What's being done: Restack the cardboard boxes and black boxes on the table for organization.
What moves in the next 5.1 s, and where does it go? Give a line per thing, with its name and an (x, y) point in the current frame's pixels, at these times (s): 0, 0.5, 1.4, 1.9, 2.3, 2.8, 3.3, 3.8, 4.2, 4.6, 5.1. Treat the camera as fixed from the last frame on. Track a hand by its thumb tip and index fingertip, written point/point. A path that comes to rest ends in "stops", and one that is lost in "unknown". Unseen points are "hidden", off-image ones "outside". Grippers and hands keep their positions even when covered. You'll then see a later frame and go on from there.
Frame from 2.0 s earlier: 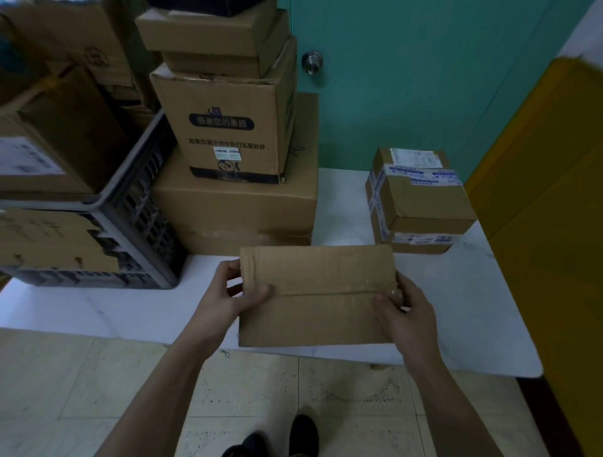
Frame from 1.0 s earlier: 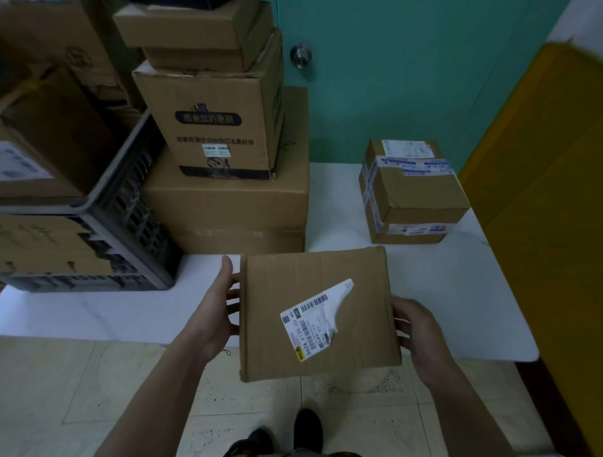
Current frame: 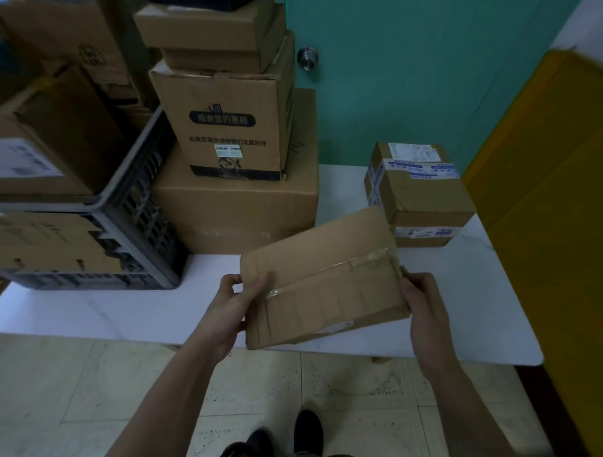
taped brown cardboard box with torn label: (325, 280) (339, 286) (354, 287) (343, 283) (330, 283) (366, 317) (369, 266) (367, 300) (372, 324) (376, 334) (372, 324)
left hand: (270, 275)/(259, 279) (276, 308)/(258, 290) (277, 287)/(279, 284) (274, 302)/(294, 281) (291, 263)/(289, 252) (305, 231)/(335, 262) (338, 243)/(335, 243) (344, 292)/(328, 252) (349, 287)/(320, 234) (356, 318)/(350, 271) (355, 291)/(347, 257)
right hand: (403, 282)/(394, 282) (416, 305)/(414, 267) (422, 325)/(420, 271) (385, 328)/(386, 263) (346, 325)/(392, 251) (389, 263)/(412, 232) (405, 265)/(412, 256) (387, 291)/(412, 270) (389, 319)/(415, 252) (383, 323)/(391, 257) (390, 292)/(374, 266)

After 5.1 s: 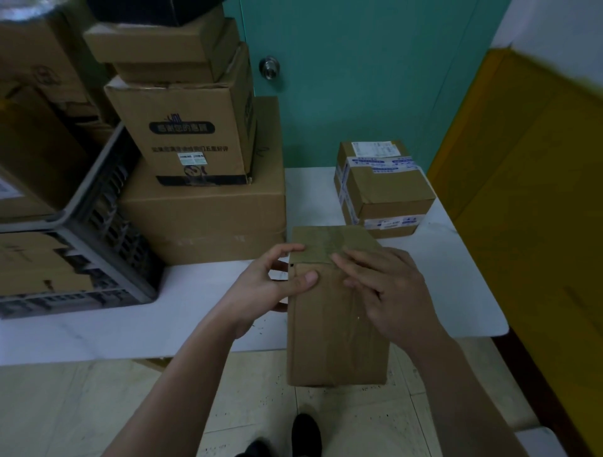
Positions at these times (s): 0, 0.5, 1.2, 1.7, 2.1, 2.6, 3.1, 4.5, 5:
taped brown cardboard box with torn label: (337, 306) (340, 306) (343, 308) (337, 283) (338, 279) (336, 296) (337, 279) (338, 270) (345, 264)
left hand: (317, 275)/(311, 247) (317, 280)/(310, 247) (305, 265)/(299, 250) (287, 228)/(305, 244) (282, 223)/(300, 240) (286, 219)/(304, 241) (306, 243)/(310, 247) (289, 218)/(306, 249) (303, 237)/(313, 247)
right hand: (353, 275)/(336, 252) (390, 242)/(390, 234) (379, 262)/(364, 265) (379, 248)/(371, 254) (389, 233)/(374, 246) (391, 224)/(374, 244) (384, 232)/(370, 244) (386, 243)/(371, 238) (386, 244)/(375, 257)

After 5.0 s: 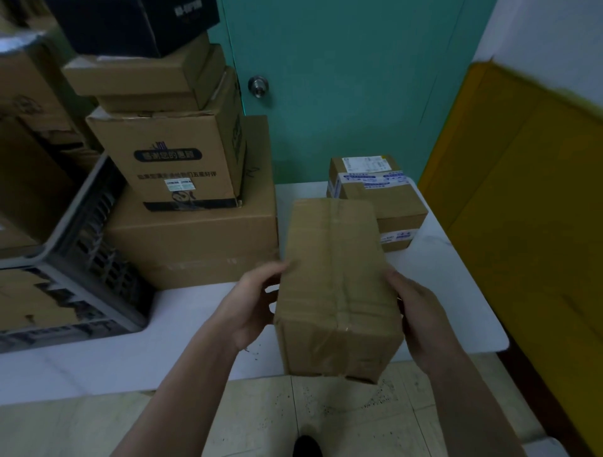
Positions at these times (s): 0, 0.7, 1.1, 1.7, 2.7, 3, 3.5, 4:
taped brown cardboard box with torn label: (338, 290) (348, 291) (346, 294) (346, 312) (319, 274) (321, 284) (319, 284) (310, 287)
left hand: (295, 265)/(306, 273) (289, 238)/(310, 263) (292, 240)/(312, 266) (288, 228)/(297, 256) (280, 223)/(292, 245) (279, 215)/(288, 237) (271, 226)/(285, 222) (284, 249)/(286, 236)
right hand: (380, 269)/(369, 280) (370, 275)/(379, 267) (403, 255)/(378, 266) (386, 235)/(378, 254) (363, 249)/(363, 264) (364, 220)/(357, 232) (368, 239)/(362, 249) (355, 243)/(362, 245)

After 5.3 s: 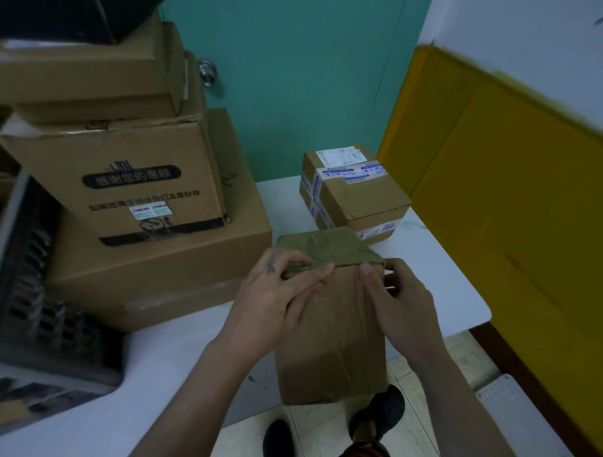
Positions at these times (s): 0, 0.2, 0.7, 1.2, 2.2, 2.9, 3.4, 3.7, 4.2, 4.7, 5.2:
taped brown cardboard box with torn label: (332, 316) (334, 316) (341, 316) (341, 312) (336, 311) (335, 317) (334, 325) (338, 326) (351, 332) (346, 297) (339, 292)
left hand: (317, 276)/(330, 257) (327, 273)/(331, 260) (325, 271)/(318, 272) (336, 272)/(297, 233) (327, 258)/(306, 245) (327, 272)/(309, 256) (310, 251)/(303, 259) (310, 272)/(309, 275) (292, 248)/(311, 267) (306, 253)/(305, 256) (328, 266)/(285, 242)
right hand: (368, 268)/(367, 263) (371, 262)/(369, 258) (341, 260)/(372, 238) (344, 263)/(371, 247) (340, 254)/(375, 244) (344, 269)/(376, 248) (377, 253)/(372, 261) (371, 262)/(368, 268) (412, 220)/(392, 247) (381, 245)/(377, 248) (359, 279)/(372, 246)

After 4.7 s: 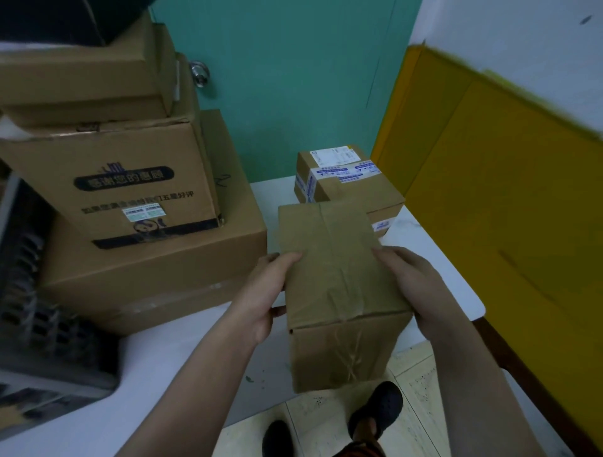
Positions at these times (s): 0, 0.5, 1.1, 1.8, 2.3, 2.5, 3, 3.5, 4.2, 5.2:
taped brown cardboard box with torn label: (342, 295) (334, 290) (334, 281) (335, 271) (350, 285) (346, 295) (351, 300) (345, 301) (324, 322) (346, 296)
left hand: (301, 252)/(300, 255) (323, 264)/(281, 242) (299, 226)/(298, 250) (307, 258)/(294, 251) (288, 246)/(295, 257) (277, 241)/(298, 261) (292, 259)/(304, 269) (281, 257)/(306, 274) (326, 268)/(304, 246) (256, 275)/(280, 277)
right hand: (375, 242)/(372, 245) (354, 276)/(366, 244) (389, 231)/(373, 239) (383, 257)/(366, 254) (385, 235)/(376, 245) (380, 272)/(374, 264) (389, 282)/(384, 277) (365, 268)/(371, 247) (333, 304)/(324, 267) (435, 269)/(441, 266)

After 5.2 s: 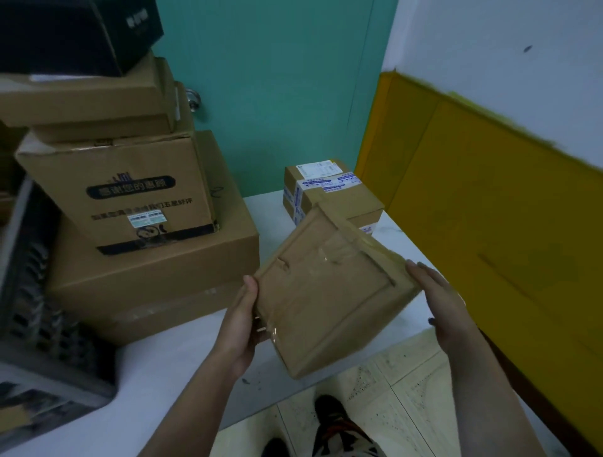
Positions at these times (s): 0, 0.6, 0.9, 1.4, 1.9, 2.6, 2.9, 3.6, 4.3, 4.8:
taped brown cardboard box with torn label: (333, 288) (335, 306) (338, 305) (340, 302) (328, 303) (113, 358) outside hidden outside outside
left hand: (250, 271)/(272, 276) (265, 283)/(278, 291) (294, 301)/(258, 302) (294, 307)/(272, 308) (272, 305)/(252, 306) outside unknown
right hand: (409, 259)/(416, 259) (375, 290)/(391, 279) (381, 294)/(387, 282) (376, 287)/(377, 272) (365, 279)/(364, 266) (204, 293)/(237, 226) outside/(28, 198) unknown

